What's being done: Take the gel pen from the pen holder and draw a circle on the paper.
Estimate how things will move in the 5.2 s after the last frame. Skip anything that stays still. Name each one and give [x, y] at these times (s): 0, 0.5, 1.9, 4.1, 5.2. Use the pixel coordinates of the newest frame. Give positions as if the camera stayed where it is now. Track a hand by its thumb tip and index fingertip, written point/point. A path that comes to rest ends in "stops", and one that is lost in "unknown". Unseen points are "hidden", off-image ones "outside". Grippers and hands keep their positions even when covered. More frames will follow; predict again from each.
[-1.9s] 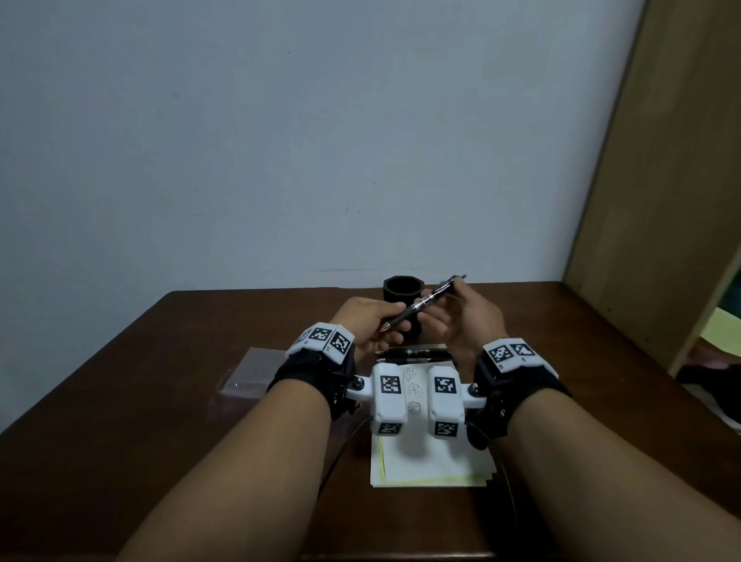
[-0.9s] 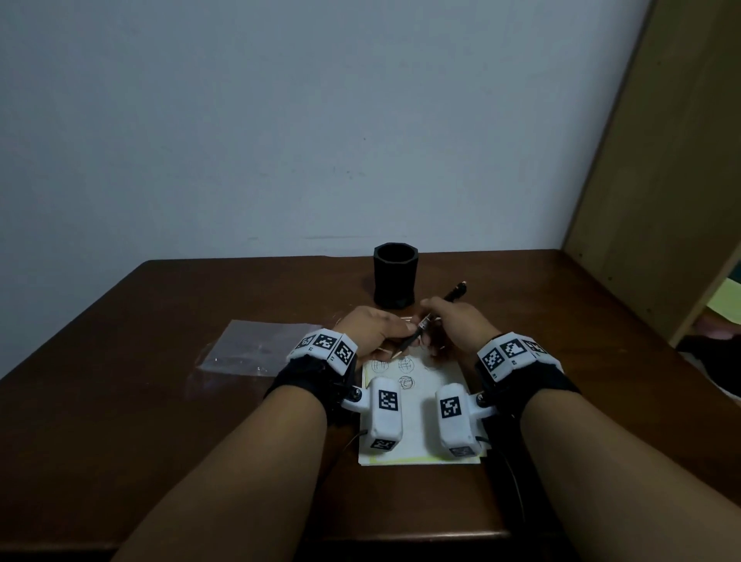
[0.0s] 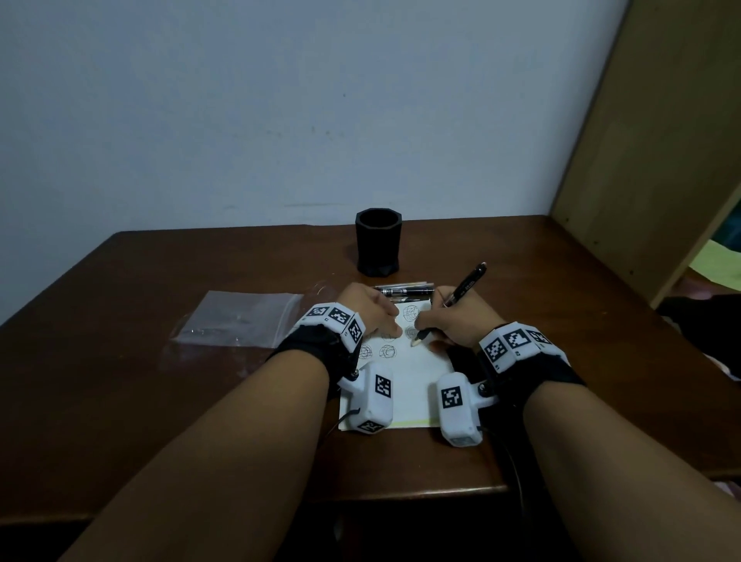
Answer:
black gel pen: [449, 301] [451, 302] [451, 303] [456, 299] [430, 279]
left hand: [400, 339]/[396, 322] [400, 340]/[397, 322] [399, 338]/[397, 321] [399, 324]/[393, 314] [395, 285]/[395, 293]
right hand: [418, 325]/[442, 317] [423, 325]/[442, 317] [422, 324]/[441, 317] [424, 320]/[448, 313] [479, 245]/[415, 270]

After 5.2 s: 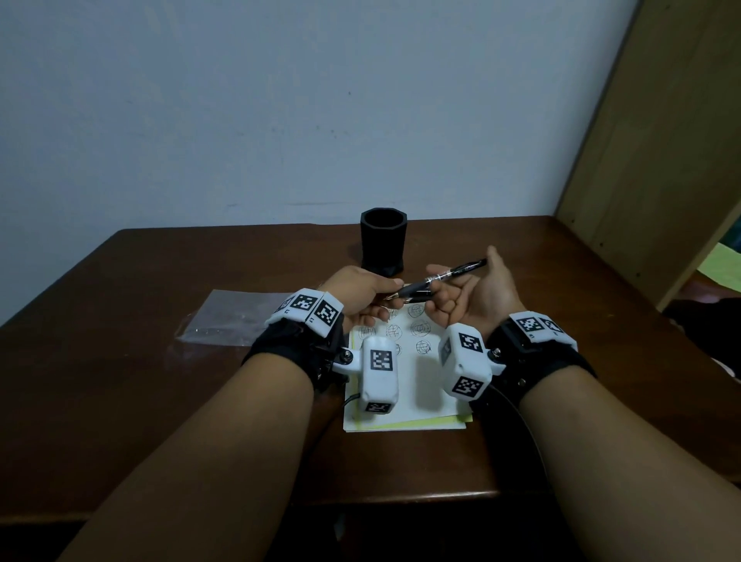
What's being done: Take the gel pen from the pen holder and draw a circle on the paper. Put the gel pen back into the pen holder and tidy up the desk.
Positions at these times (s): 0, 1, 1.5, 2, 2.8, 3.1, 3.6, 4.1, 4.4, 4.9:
black gel pen: [438, 279] [410, 210] [376, 154] [367, 185] [366, 209] [385, 213] [385, 213] [385, 213] hidden hidden
black gel pen: [403, 290] [403, 290] [403, 290] [403, 290] [403, 290] [403, 290] [403, 291] [402, 275] [393, 211] [366, 178]
left hand: [402, 285]/[402, 293] [417, 226]/[412, 213] [386, 158]/[378, 154] [370, 204]/[372, 197] [370, 217]/[360, 209] [373, 256]/[365, 250] [389, 294]/[385, 289] [393, 289]/[389, 281] [400, 234]/[397, 224] [369, 173]/[368, 170]
right hand: [487, 245]/[422, 270] [416, 155]/[390, 228] [368, 109]/[366, 168] [356, 168]/[374, 214] [404, 183]/[413, 209] [420, 280]/[421, 279] [423, 294]/[420, 289] [411, 274]/[421, 277] [391, 199]/[405, 212] [384, 199]/[385, 190]

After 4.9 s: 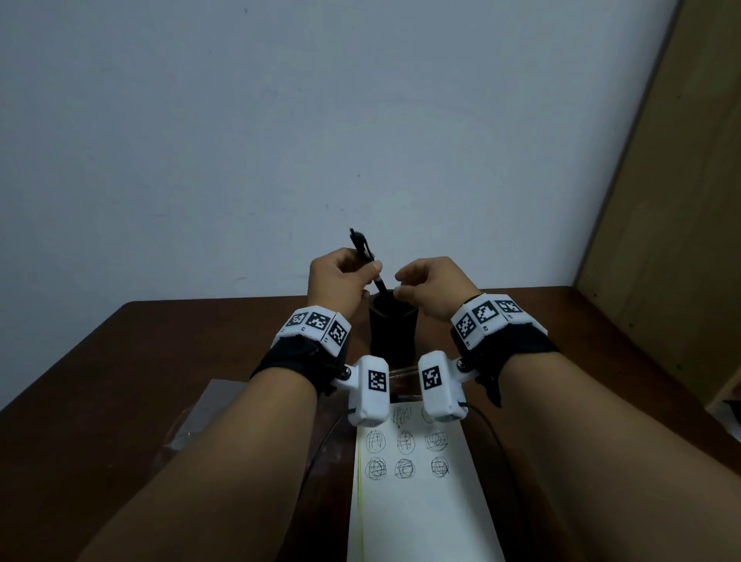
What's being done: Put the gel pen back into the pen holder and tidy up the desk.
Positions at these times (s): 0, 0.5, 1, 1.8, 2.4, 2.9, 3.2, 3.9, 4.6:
black gel pen: [374, 271] [388, 293] [389, 288] [392, 281] [374, 292] stops
black gel pen: [406, 397] [406, 397] [406, 397] [406, 397] [406, 397] [424, 393] [401, 366] [378, 277] [375, 287]
left hand: [378, 265]/[376, 263] [392, 305]/[394, 297] [392, 298]/[402, 288] [394, 302]/[403, 296] [411, 391]/[415, 383] [413, 394]/[419, 389] [419, 355]/[418, 353] [378, 272]/[375, 276] [384, 297]/[373, 300]
right hand: [394, 289]/[395, 277] [394, 304]/[395, 286] [399, 283]/[405, 284] [415, 304]/[431, 319] [441, 405]/[443, 377] [434, 390]/[433, 385] [419, 319]/[425, 347] [391, 273]/[391, 291] [389, 312]/[379, 304]

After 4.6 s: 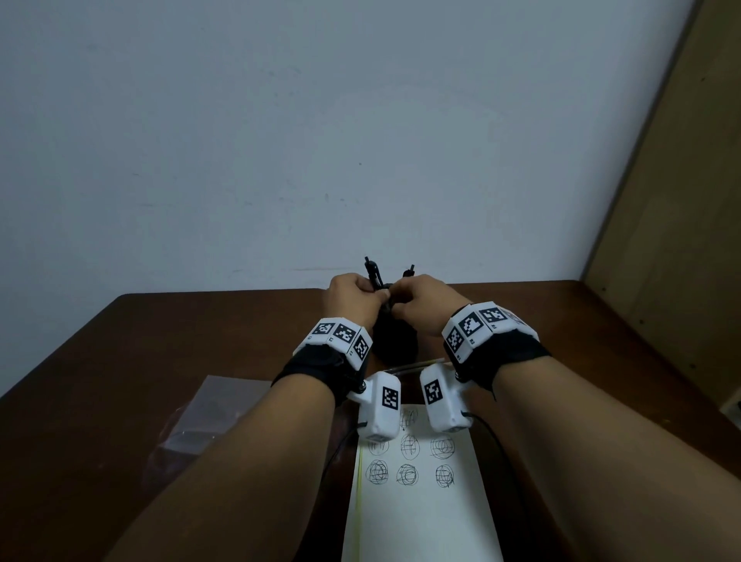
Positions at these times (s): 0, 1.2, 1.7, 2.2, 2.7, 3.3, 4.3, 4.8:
thin pen refills: [422, 375] [422, 375] [410, 372] [406, 378] [391, 352] [387, 349] [277, 359] [286, 356]
stack of white and yellow paper: [419, 488] [419, 488] [419, 488] [420, 481] [417, 446] [419, 427] [409, 437] [409, 437]
clear plastic zip bag: [220, 414] [220, 414] [220, 414] [220, 414] [220, 414] [220, 414] [251, 426] [275, 409]
left hand: [387, 291]/[376, 295] [397, 381]/[378, 390] [393, 387]/[380, 385] [385, 405]/[371, 393] [388, 390]/[367, 385] [380, 370]/[371, 367] [252, 399]/[250, 384] [266, 383]/[272, 394]
right hand: [392, 308]/[382, 298] [437, 412]/[454, 395] [443, 365]/[435, 362] [433, 373]/[437, 370] [415, 357]/[423, 369] [414, 354]/[415, 362] [288, 362]/[313, 385] [311, 375]/[318, 386]

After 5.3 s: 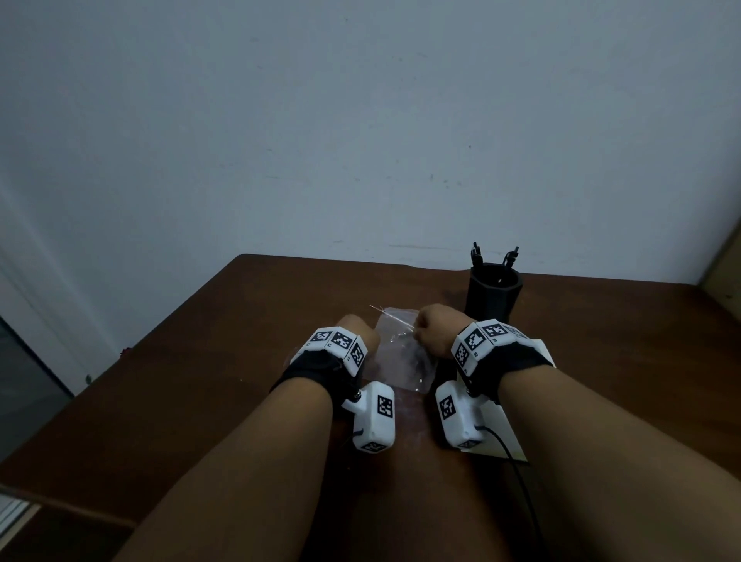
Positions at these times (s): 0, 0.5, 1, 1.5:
thin pen refills: [397, 319] [406, 348] [414, 359] [430, 356]
clear plastic zip bag: [401, 350] [404, 349] [408, 350] [422, 351]
left hand: [363, 337]/[364, 340] [383, 333]/[384, 323] [390, 348]/[394, 337] [412, 337]/[398, 328]
right hand: [422, 330]/[424, 339] [423, 355]/[422, 350] [430, 365]/[426, 362] [488, 348]/[499, 346]

